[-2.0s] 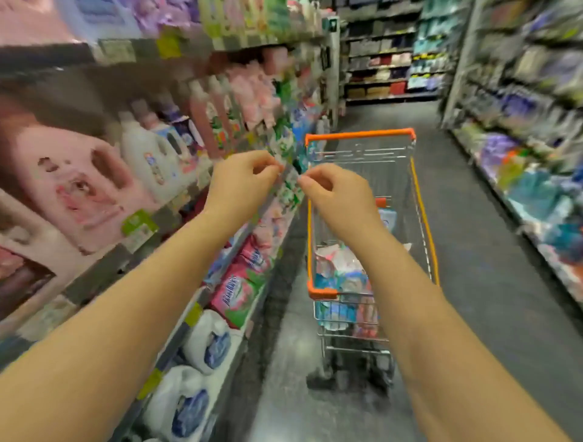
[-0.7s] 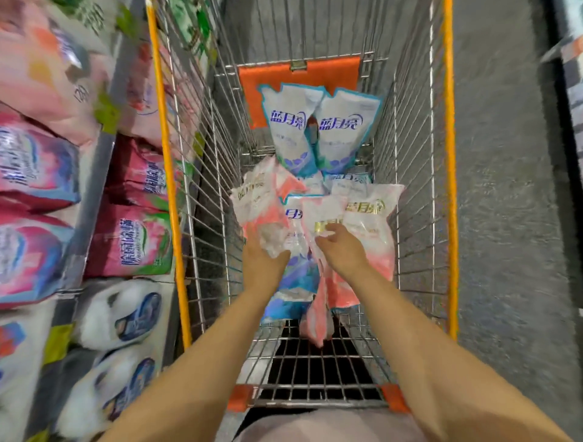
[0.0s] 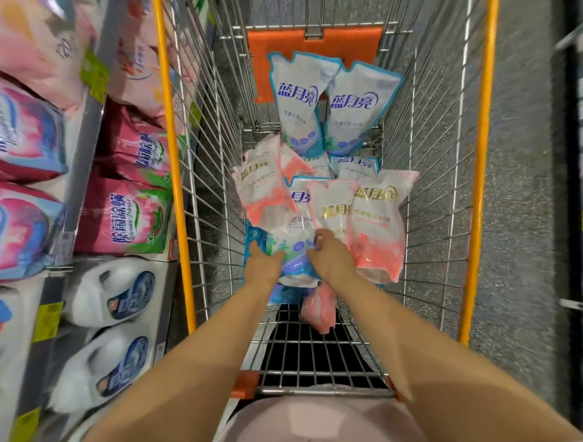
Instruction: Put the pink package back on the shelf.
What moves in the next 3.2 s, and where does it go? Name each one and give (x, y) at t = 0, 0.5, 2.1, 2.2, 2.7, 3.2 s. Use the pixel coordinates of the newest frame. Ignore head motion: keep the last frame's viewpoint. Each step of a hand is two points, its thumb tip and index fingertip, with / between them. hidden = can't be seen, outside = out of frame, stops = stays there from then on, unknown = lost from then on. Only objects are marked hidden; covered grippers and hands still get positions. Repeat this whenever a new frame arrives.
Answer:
left hand: (280, 253)/(257, 243) (299, 266)/(276, 241) unknown
right hand: (315, 251)/(315, 236) (324, 285)/(325, 297) unknown

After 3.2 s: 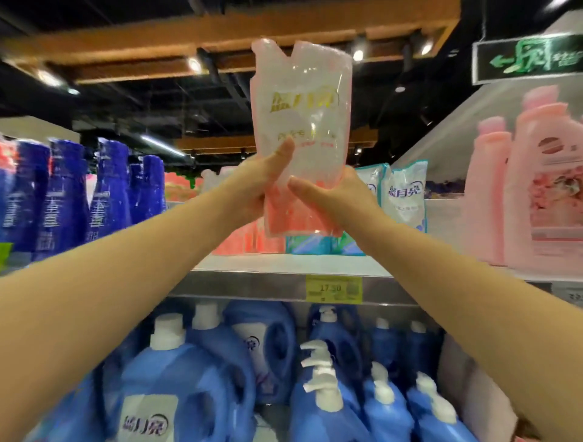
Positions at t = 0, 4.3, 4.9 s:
pink detergent refill pouch: (302, 139) (265, 212) hidden
right hand: (282, 181)/(299, 171) (262, 238)/(263, 236) unknown

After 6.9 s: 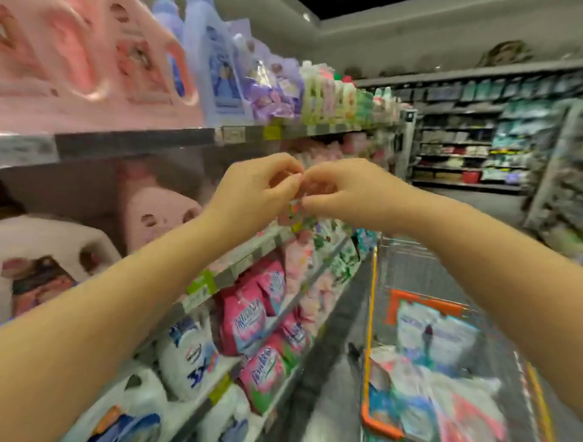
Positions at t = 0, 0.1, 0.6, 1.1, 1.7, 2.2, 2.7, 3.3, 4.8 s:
pink detergent refill pouch: (475, 410) (475, 410) (475, 410) (475, 410) (471, 408) (452, 396) (431, 338) (414, 256) hidden
left hand: (302, 177)/(308, 179) (354, 192)/(360, 191) (434, 278)/(436, 271) (445, 365)/(421, 343) (471, 391)/(448, 378) (448, 375)/(450, 382) (428, 325)/(430, 323) (423, 256)/(413, 221) unknown
right hand: (298, 201)/(293, 201) (343, 210)/(343, 212) (491, 307)/(491, 304) (481, 387)/(493, 387) (470, 398)/(482, 410) (461, 383)/(469, 376) (438, 337)/(452, 322) (409, 270)/(417, 244) unknown

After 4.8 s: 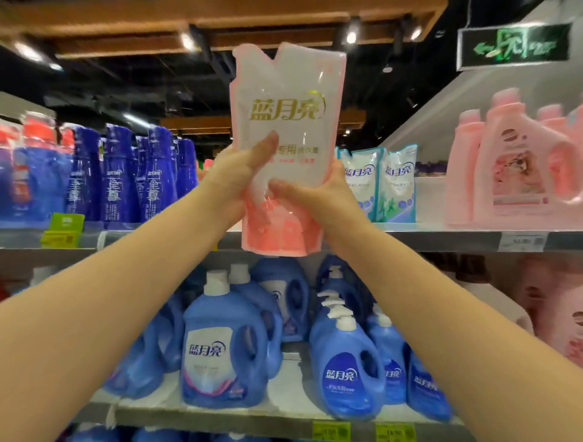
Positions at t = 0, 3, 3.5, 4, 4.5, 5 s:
pink detergent refill pouch: (286, 150) hidden hidden (238, 187) (242, 174) (242, 174)

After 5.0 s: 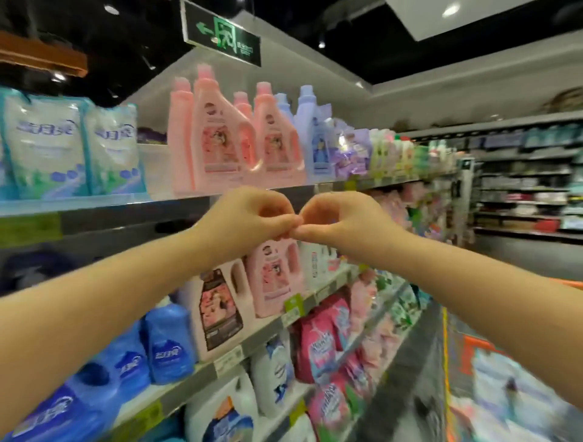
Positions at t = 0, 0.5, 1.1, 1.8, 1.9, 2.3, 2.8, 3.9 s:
pink detergent refill pouch: hidden outside outside outside outside (545, 418) (452, 319) outside
left hand: (301, 219)/(298, 235) (485, 294)/(484, 291) (522, 389)/(500, 368) outside/(511, 428) (552, 437)/(516, 431) (534, 405)/(514, 397) (452, 318)/(432, 300) outside
right hand: (284, 232)/(292, 229) (515, 317)/(513, 318) (554, 419)/(568, 420) outside outside (530, 411)/(549, 408) (435, 334)/(457, 315) outside

